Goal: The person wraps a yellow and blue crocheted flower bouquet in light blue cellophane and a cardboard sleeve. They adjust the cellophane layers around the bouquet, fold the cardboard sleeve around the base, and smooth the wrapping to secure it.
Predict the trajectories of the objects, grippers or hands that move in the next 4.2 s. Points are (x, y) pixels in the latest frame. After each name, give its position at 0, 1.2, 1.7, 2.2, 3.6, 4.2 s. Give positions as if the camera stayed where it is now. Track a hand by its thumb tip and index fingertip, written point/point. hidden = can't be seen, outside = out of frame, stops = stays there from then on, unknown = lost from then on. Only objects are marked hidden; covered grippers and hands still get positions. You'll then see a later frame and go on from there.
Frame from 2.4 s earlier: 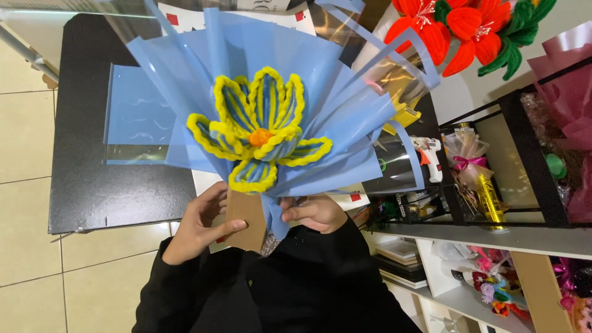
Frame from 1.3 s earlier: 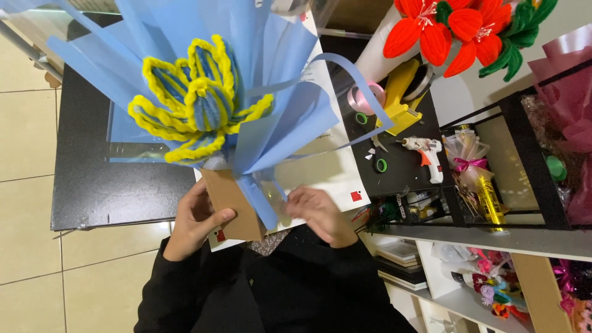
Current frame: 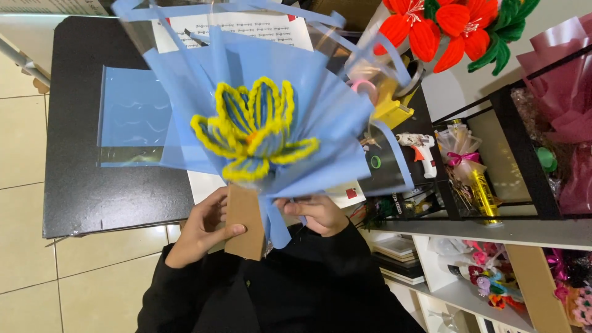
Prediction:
yellow and blue flower bouquet with cardboard base: (256, 139) (227, 127) (228, 125) (239, 125) (214, 38) (209, 32)
left hand: (246, 228)/(249, 192) (240, 213)/(226, 178) (243, 214)/(235, 178) (248, 213)/(241, 180) (212, 110)/(189, 86) (212, 111)/(188, 89)
right hand: (287, 208)/(281, 202) (291, 215)/(289, 179) (280, 176)/(271, 159) (285, 180)/(277, 177) (292, 32)/(346, 9) (351, 38)/(370, 28)

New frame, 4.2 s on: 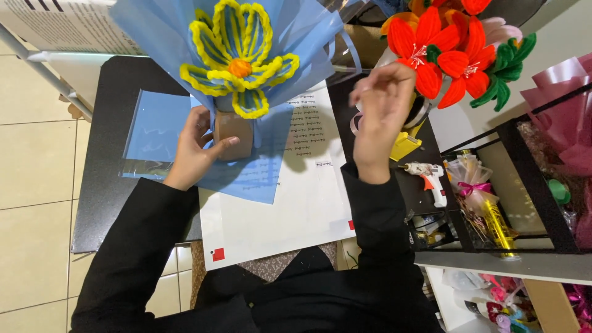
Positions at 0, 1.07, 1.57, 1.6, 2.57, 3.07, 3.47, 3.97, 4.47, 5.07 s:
yellow and blue flower bouquet with cardboard base: (237, 72) (242, 78) (244, 78) (244, 80) (232, 95) (233, 50) (238, 8) (234, 14) (234, 17) (273, 29)
left hand: (235, 139)/(215, 120) (237, 141)/(223, 116) (240, 145)/(223, 115) (239, 145)/(223, 116) (242, 161)/(227, 121) (244, 137)/(229, 105) (245, 93)/(234, 65) (243, 94)/(228, 61) (243, 95)/(227, 60) (253, 111)/(244, 64)

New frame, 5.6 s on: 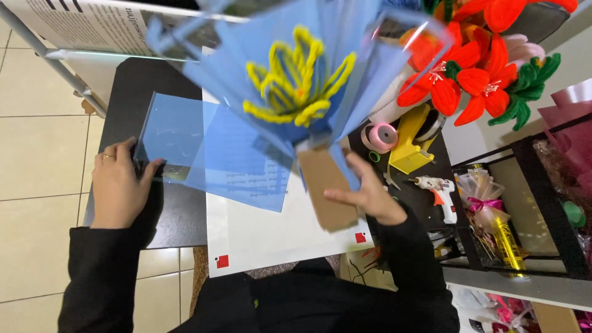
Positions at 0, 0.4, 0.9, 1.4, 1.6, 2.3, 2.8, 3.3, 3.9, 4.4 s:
yellow and blue flower bouquet with cardboard base: (301, 106) (300, 142) (301, 144) (297, 147) (294, 146) (297, 142) stops
light blue cellophane sheet: (176, 134) (180, 132) (160, 91) (136, 74) (159, 73) (97, 61) (151, 205) (157, 220) (71, 299) (189, 270)
light blue cellophane sheet: (242, 162) (242, 162) (214, 152) (184, 130) (182, 129) (187, 102) (210, 141) (198, 147) stops
left hand: (158, 161)/(131, 139) (137, 140)/(143, 138) (80, 79)/(87, 65) (52, 24)/(67, 21) (75, 10)/(83, 33) (21, 55)/(27, 68) (117, 223)/(111, 196) (125, 223)/(130, 214) (8, 258)/outside (93, 243)/(97, 208)
right hand: (325, 192)/(325, 160) (324, 209)/(317, 185) (325, 208)/(318, 188) (327, 202)/(321, 191) (333, 201)/(333, 181) (314, 214)/(324, 189) (202, 239)/(196, 198) (253, 198)/(244, 185) (235, 219)/(228, 190) (299, 241)/(267, 204)

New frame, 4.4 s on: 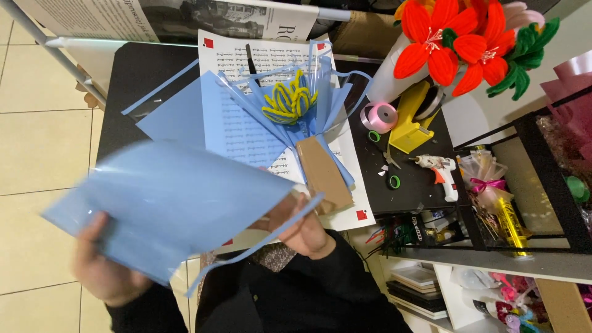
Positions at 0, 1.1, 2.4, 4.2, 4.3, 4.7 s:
light blue cellophane sheet: (180, 203) (206, 207) (226, 181) (226, 190) (231, 192) (212, 189)
left hand: (97, 215)/(99, 184) (154, 243)/(145, 226) (263, 248)/(253, 205) (230, 239)/(240, 239) (230, 225)/(214, 230) (217, 228)/(242, 220)
right hand: (297, 213)/(266, 181) (219, 161)/(219, 167) (268, 209)/(271, 188) (246, 247)/(241, 217) (246, 248)/(239, 224) (238, 246)/(232, 240)

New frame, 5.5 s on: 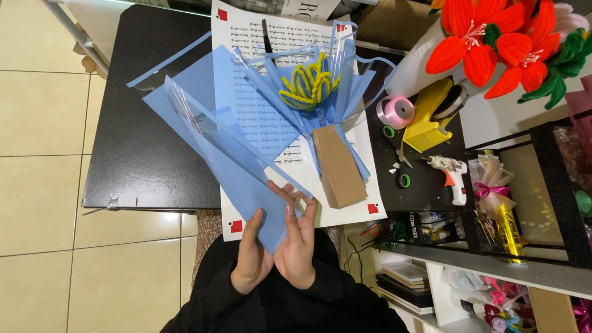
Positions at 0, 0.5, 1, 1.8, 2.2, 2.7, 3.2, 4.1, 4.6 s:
light blue cellophane sheet: (239, 171) (236, 167) (234, 173) (239, 172) (244, 176) (251, 173) (247, 174) (232, 162) (246, 164)
left hand: (261, 212)/(275, 190) (250, 213)/(258, 192) (224, 209)/(248, 189) (253, 210)/(256, 192) (262, 213)/(257, 193) (258, 214)/(244, 188) (257, 212)/(247, 190) (258, 211)/(248, 196) (261, 205)/(261, 192)
right hand: (292, 208)/(293, 193) (292, 214)/(297, 187) (251, 222)/(259, 201) (285, 222)/(265, 211) (288, 222)/(272, 214) (284, 236)/(268, 224) (275, 244)/(260, 230) (273, 214)/(280, 201) (270, 208)/(273, 200)

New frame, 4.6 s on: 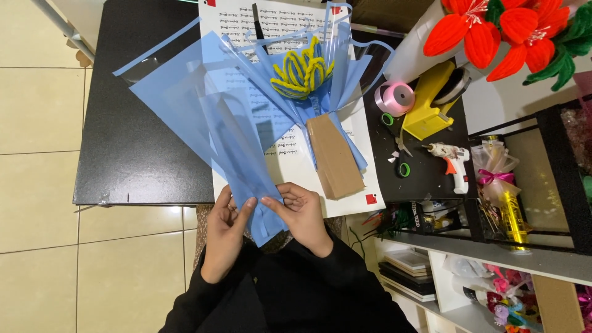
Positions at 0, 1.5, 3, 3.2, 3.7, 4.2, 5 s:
yellow and blue flower bouquet with cardboard base: (307, 94) (307, 94) (307, 94) (307, 94) (310, 95) (308, 63) (285, 53)
light blue cellophane sheet: (236, 157) (216, 129) (207, 135) (203, 132) (172, 86) (202, 50) (224, 41)
left hand: (252, 199)/(253, 186) (249, 200)/(239, 170) (251, 191)/(259, 189) (238, 183)/(249, 193) (211, 171)/(211, 164) (255, 139)/(259, 144) (252, 108)/(259, 102)
right hand: (262, 202)/(266, 194) (262, 207)/(270, 196) (262, 213)/(259, 187) (276, 206)/(281, 175) (317, 164)/(352, 129) (288, 149)/(342, 121) (283, 141)/(313, 104)

